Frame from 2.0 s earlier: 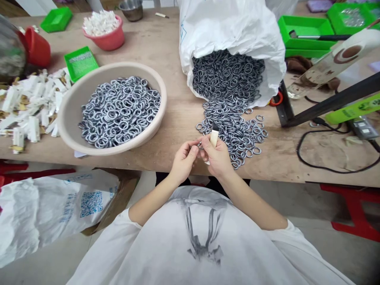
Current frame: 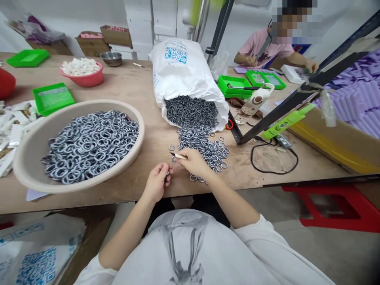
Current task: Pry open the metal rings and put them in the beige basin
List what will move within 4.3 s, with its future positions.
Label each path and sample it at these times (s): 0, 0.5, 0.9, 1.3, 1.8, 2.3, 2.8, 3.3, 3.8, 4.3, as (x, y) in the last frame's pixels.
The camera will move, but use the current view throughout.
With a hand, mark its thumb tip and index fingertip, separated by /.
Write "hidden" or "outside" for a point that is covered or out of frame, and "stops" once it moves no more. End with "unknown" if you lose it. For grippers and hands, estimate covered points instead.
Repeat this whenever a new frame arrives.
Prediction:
small knife with white handle: (179, 156) (184, 158) (183, 163) (187, 159) (184, 164) (180, 173) (173, 155) (169, 144) (187, 168) (191, 161)
gray metal ring: (174, 159) (177, 166) (176, 164) (177, 166) (177, 166) (174, 168) (181, 183) hidden hidden hidden
gray metal ring: (172, 148) (172, 148) (172, 148) (172, 148) (172, 148) (172, 148) (172, 148) (176, 151) (180, 155) (184, 158)
left hand: (171, 163)/(170, 168) (174, 162)/(177, 171) (179, 164)/(178, 173) (174, 163)/(179, 173) (177, 166)/(177, 175) (176, 166)/(173, 175) (181, 176)/(177, 187) (167, 169)/(166, 171) (183, 164)/(184, 176) (188, 159)/(184, 169)
right hand: (174, 158)/(173, 161) (176, 160)/(177, 161) (174, 165)/(177, 161) (177, 162)/(177, 161) (176, 164)/(178, 166) (175, 174)/(178, 179) (184, 156)/(189, 167) (169, 147)/(172, 143) (188, 168)/(182, 170) (181, 163)/(183, 161)

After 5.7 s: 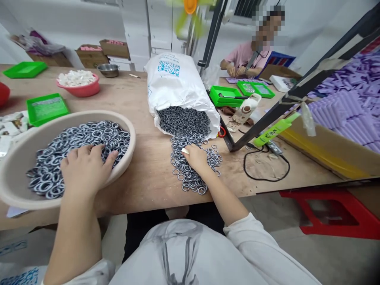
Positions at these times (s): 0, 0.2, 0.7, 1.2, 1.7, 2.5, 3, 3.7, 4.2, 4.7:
small knife with white handle: (185, 151) (194, 152) (187, 167) (179, 177) (175, 181) (174, 151) (177, 175) (172, 181) (170, 170) (169, 162)
gray metal ring: hidden hidden (174, 168) (173, 176) (169, 176) (165, 183) hidden hidden hidden hidden
gray metal ring: hidden hidden hidden hidden hidden hidden (170, 172) (164, 179) (166, 189) hidden
left hand: (118, 151)/(102, 146) (116, 154)/(116, 152) (172, 170)/(175, 172) (171, 174)/(174, 182) (169, 173)/(169, 183) (166, 178)/(170, 177) (166, 168)/(168, 177) (164, 173)/(165, 184) (165, 181)/(164, 193) (154, 174)/(157, 175)
right hand: (183, 152)/(186, 151) (190, 152)/(192, 154) (175, 169)/(179, 168) (167, 186)/(169, 176) (170, 183)/(177, 187) (173, 155)/(175, 151) (168, 177)/(173, 178) (167, 182)/(173, 185) (171, 166)/(178, 176) (162, 166)/(165, 169)

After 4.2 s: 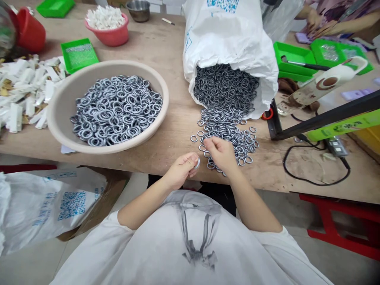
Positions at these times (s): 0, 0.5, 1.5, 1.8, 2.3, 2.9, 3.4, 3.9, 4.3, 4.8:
small knife with white handle: (201, 144) (199, 135) (198, 156) (204, 133) (201, 143) (204, 157) (204, 159) (203, 147) (211, 142) (212, 154)
gray metal ring: (194, 138) (193, 138) (196, 150) (189, 155) hidden hidden hidden hidden hidden hidden
gray metal ring: hidden hidden hidden hidden (192, 148) (196, 151) (198, 155) (186, 155) hidden hidden
gray metal ring: hidden hidden hidden hidden hidden hidden hidden hidden (202, 142) (204, 152)
left hand: (199, 154)/(193, 166) (185, 144)/(185, 147) (199, 148)/(191, 162) (193, 152)/(192, 163) (192, 144)/(191, 154) (199, 146)/(193, 157) (200, 151)/(195, 161) (188, 151)/(189, 157) (193, 146)/(190, 151) (206, 147)/(203, 156)
right hand: (204, 140)/(206, 153) (191, 138)/(193, 143) (194, 155)/(204, 164) (198, 135)/(204, 135) (195, 143)/(195, 152) (198, 158)/(200, 162) (198, 162)/(203, 171) (198, 150)/(203, 147) (202, 143)/(203, 146) (200, 160)/(200, 147)

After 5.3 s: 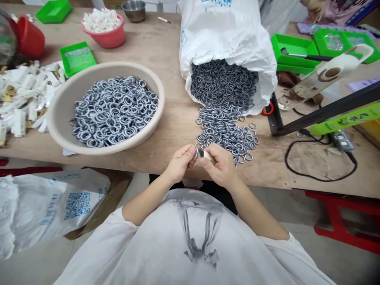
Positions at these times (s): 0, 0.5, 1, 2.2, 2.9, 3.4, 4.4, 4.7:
small knife with white handle: (206, 155) (202, 143) (204, 143) (196, 157) (204, 151) (205, 150) (208, 142) (204, 143)
gray metal ring: (196, 153) (185, 156) hidden hidden hidden hidden hidden hidden
gray metal ring: hidden hidden (192, 147) (193, 151) (180, 150) hidden hidden hidden
gray metal ring: hidden hidden hidden hidden hidden (195, 154) (184, 152) (179, 152)
left hand: (197, 147)/(193, 158) (186, 152)/(185, 164) (186, 145)/(188, 150) (196, 146)/(192, 157) (182, 147)/(183, 152) (196, 149)/(199, 163) (188, 149)/(184, 158) (180, 148)/(182, 147)
right hand: (197, 156)/(203, 159) (195, 145)/(200, 147) (194, 142)/(194, 148) (194, 158)/(199, 165) (202, 152)/(206, 152) (196, 150)/(197, 156) (202, 142)/(208, 146) (202, 144)/(204, 145)

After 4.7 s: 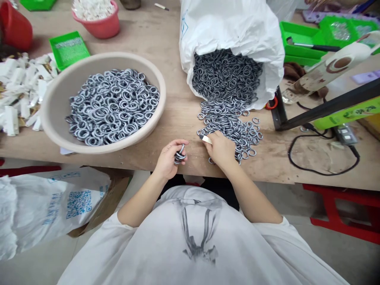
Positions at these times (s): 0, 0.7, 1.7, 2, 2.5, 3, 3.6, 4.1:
small knife with white handle: (207, 139) (210, 144) (203, 141) (210, 135) (217, 140) (203, 150) (197, 152) (198, 133)
gray metal ring: hidden hidden hidden (202, 133) (207, 150) (199, 144) (193, 147) (188, 149)
left hand: (184, 145)/(185, 144) (205, 146)/(198, 157) (144, 109)/(146, 100) (147, 105)/(140, 95) (208, 147)/(202, 158) (203, 140)/(195, 153) (197, 141)/(189, 155) (190, 149)/(193, 146)
right hand: (204, 141)/(206, 141) (203, 145)/(204, 146) (202, 142)/(205, 141) (206, 138)/(206, 140) (211, 137)/(207, 147) (198, 151)/(207, 159) (193, 153)/(203, 159) (201, 134)/(202, 134)

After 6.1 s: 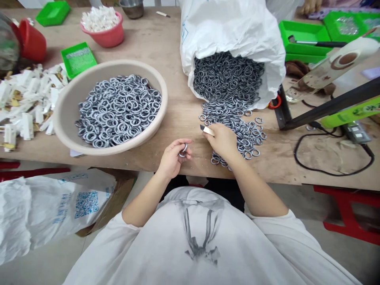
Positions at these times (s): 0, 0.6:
small knife with white handle: (207, 130) (212, 146)
left hand: (188, 144)/(191, 143) (200, 142)/(196, 154)
right hand: (203, 134)/(205, 134) (202, 148)/(206, 153)

